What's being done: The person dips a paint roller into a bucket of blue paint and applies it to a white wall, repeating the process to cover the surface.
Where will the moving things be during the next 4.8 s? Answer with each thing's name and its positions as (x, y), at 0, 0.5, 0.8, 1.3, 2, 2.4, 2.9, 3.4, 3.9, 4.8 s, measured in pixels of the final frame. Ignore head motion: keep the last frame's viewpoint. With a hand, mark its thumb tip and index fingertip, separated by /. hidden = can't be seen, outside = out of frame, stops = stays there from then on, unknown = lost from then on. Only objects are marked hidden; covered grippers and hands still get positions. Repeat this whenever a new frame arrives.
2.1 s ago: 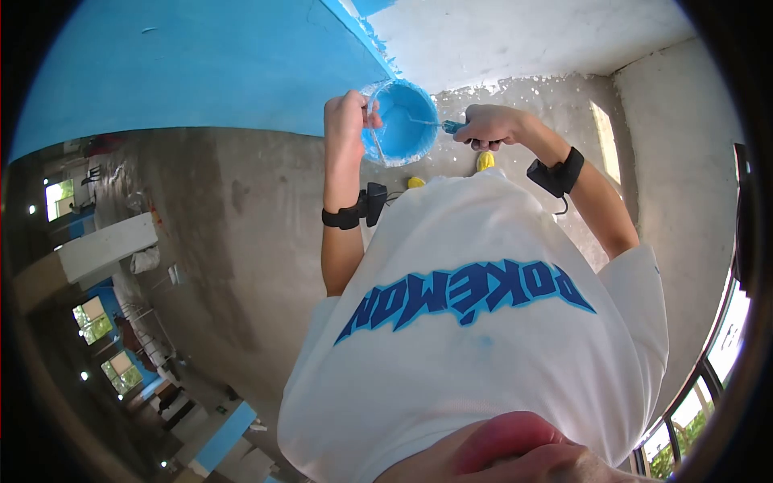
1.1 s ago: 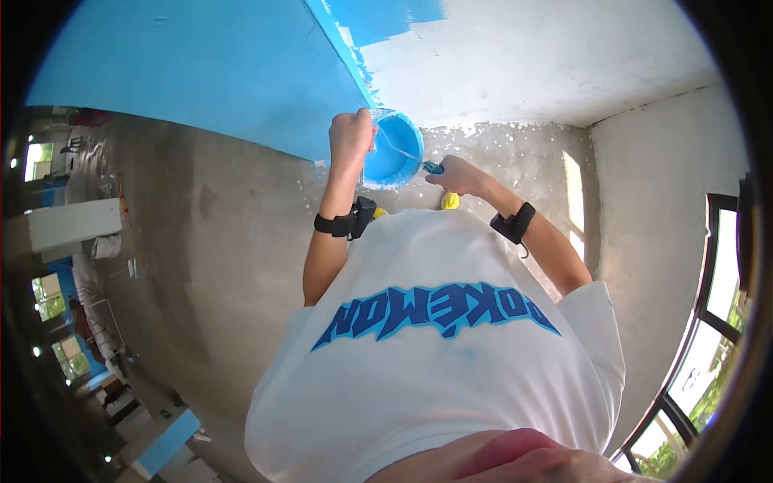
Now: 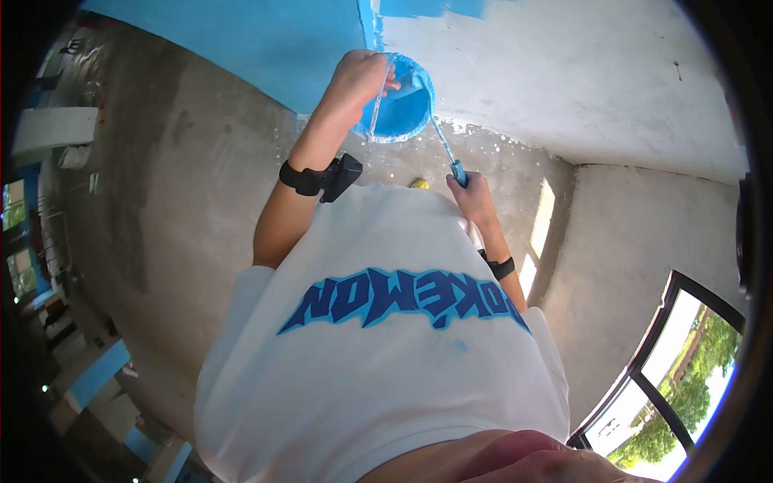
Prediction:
left hand: (387, 62)/(395, 73) (397, 50)/(402, 67) (387, 42)/(397, 61) (379, 41)/(393, 61) (384, 36)/(390, 67) (365, 24)/(384, 63) (374, 42)/(381, 53) (378, 38)/(373, 66) (384, 39)/(376, 64) (387, 45)/(379, 64)

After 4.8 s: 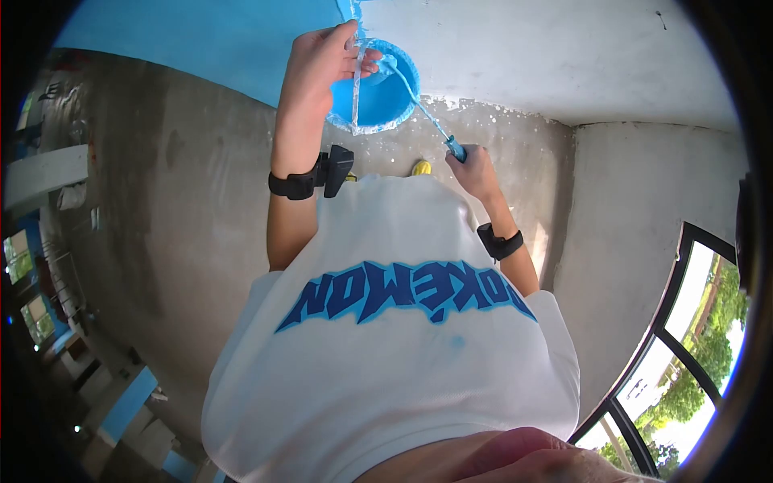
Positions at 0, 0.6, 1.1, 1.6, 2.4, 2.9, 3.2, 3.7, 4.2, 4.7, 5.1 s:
left hand: (359, 24)/(355, 46) (353, 30)/(347, 51) (350, 31)/(345, 53) (346, 29)/(340, 52) (344, 22)/(339, 50) (343, 23)/(341, 49) (345, 24)/(341, 49) (348, 24)/(344, 49) (350, 23)/(345, 48) (349, 22)/(345, 45) (352, 18)/(345, 42)

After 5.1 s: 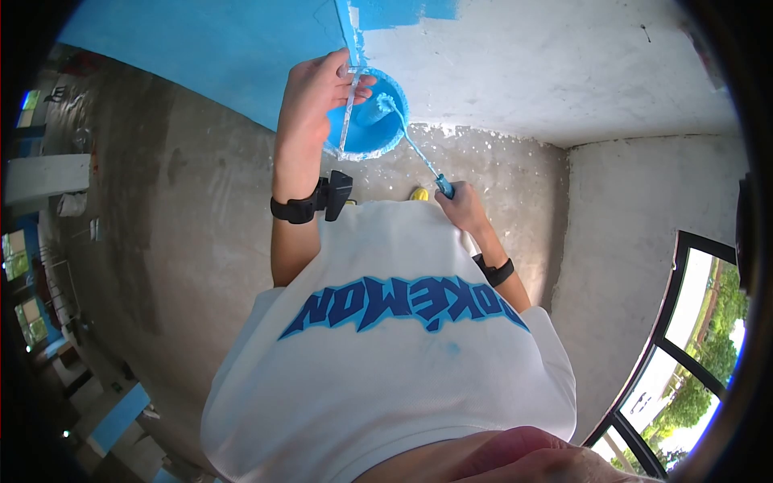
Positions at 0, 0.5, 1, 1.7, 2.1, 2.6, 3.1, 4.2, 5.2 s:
small paint roller with blue handle: (408, 140) (418, 129) (403, 139) (410, 128) (404, 132) (396, 135) (391, 140) (396, 136) (398, 137)
left hand: (353, 51)/(347, 74) (343, 53)/(330, 81) (328, 48)/(321, 73) (344, 49)/(335, 78) (348, 53)/(340, 78) (335, 58)/(329, 80) (330, 61)/(326, 82) (331, 65)/(327, 84) (330, 58)/(328, 78)
right hand: (443, 194)/(453, 202) (460, 177)/(470, 185) (448, 188)/(459, 194) (439, 183)/(449, 191) (442, 187)/(452, 194) (447, 175)/(458, 183) (449, 179)/(456, 178) (439, 193)/(450, 197) (442, 194)/(453, 197)

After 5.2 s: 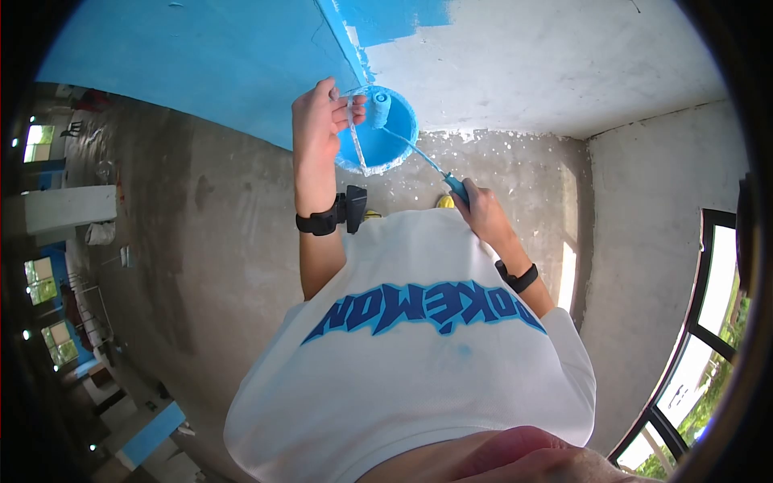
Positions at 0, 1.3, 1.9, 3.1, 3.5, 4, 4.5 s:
small paint roller with blue handle: (411, 145) (413, 153) (415, 150) (407, 152) (405, 156) (414, 153) (430, 134)
left hand: (335, 78)/(336, 96) (346, 80)/(344, 97) (358, 79)/(358, 96) (343, 81)/(343, 100) (342, 78)/(345, 98) stops
right hand: (459, 196)/(470, 197) (453, 205)/(463, 206) (456, 202)/(468, 205) (452, 197)/(463, 196) (457, 188)/(463, 182) (457, 184)/(470, 188) (459, 186)/(475, 197)

